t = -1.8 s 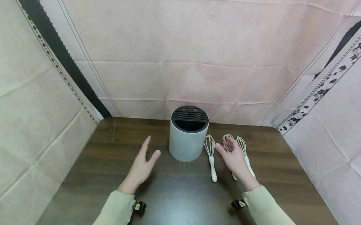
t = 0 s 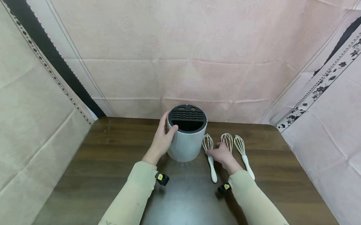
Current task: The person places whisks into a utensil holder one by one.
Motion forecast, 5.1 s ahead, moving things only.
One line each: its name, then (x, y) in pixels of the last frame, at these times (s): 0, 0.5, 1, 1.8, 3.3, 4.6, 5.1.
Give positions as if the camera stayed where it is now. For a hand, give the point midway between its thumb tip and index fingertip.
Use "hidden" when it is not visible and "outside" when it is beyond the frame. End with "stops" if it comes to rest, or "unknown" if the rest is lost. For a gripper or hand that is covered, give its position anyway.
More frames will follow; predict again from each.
white wire whisk: (210, 156) (211, 157) (211, 157) (212, 156) (229, 141) (240, 121) (230, 117)
right hand: (211, 148) (210, 149) (211, 149) (211, 148) (231, 129) (245, 115) (238, 112)

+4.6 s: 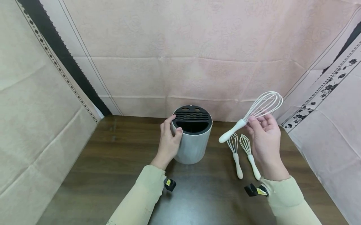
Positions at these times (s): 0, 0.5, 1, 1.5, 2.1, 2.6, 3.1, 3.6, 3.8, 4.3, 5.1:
white wire whisk: (247, 119) (237, 115) (223, 114) (208, 120) (202, 123) (194, 127) stops
right hand: (253, 112) (245, 109) (231, 109) (214, 114) (209, 117) (207, 118) (217, 120) (236, 132) (238, 138) (242, 144) (236, 147)

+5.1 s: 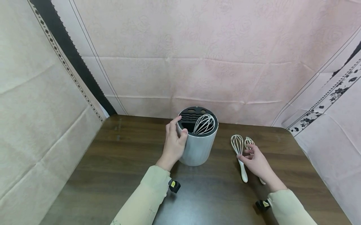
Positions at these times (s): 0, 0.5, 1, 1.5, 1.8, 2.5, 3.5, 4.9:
white wire whisk: (240, 157) (238, 157) (238, 156) (244, 141) (252, 130) (263, 107) (236, 103) (205, 111)
right hand: (241, 149) (238, 148) (239, 147) (246, 133) (255, 124) (274, 103) (247, 98) (210, 105)

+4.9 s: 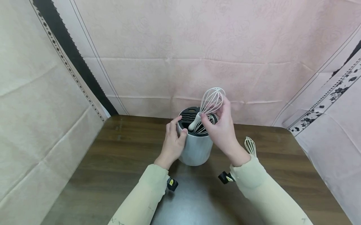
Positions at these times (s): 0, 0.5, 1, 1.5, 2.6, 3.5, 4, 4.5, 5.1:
white wire whisk: (204, 111) (195, 116) (194, 123) (189, 122) (191, 125) stops
right hand: (209, 105) (199, 108) (195, 111) (192, 111) (228, 124) (254, 140) (254, 147) (253, 151) (253, 151)

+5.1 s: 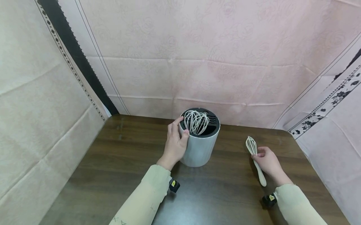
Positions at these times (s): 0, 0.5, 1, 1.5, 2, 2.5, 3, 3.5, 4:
white wire whisk: (255, 159) (254, 154) (252, 137) (250, 129) (258, 122) (253, 119) (236, 118) (218, 123) (213, 128)
right hand: (254, 153) (251, 145) (253, 129) (257, 122) (265, 116) (262, 116) (244, 115) (223, 118) (214, 124)

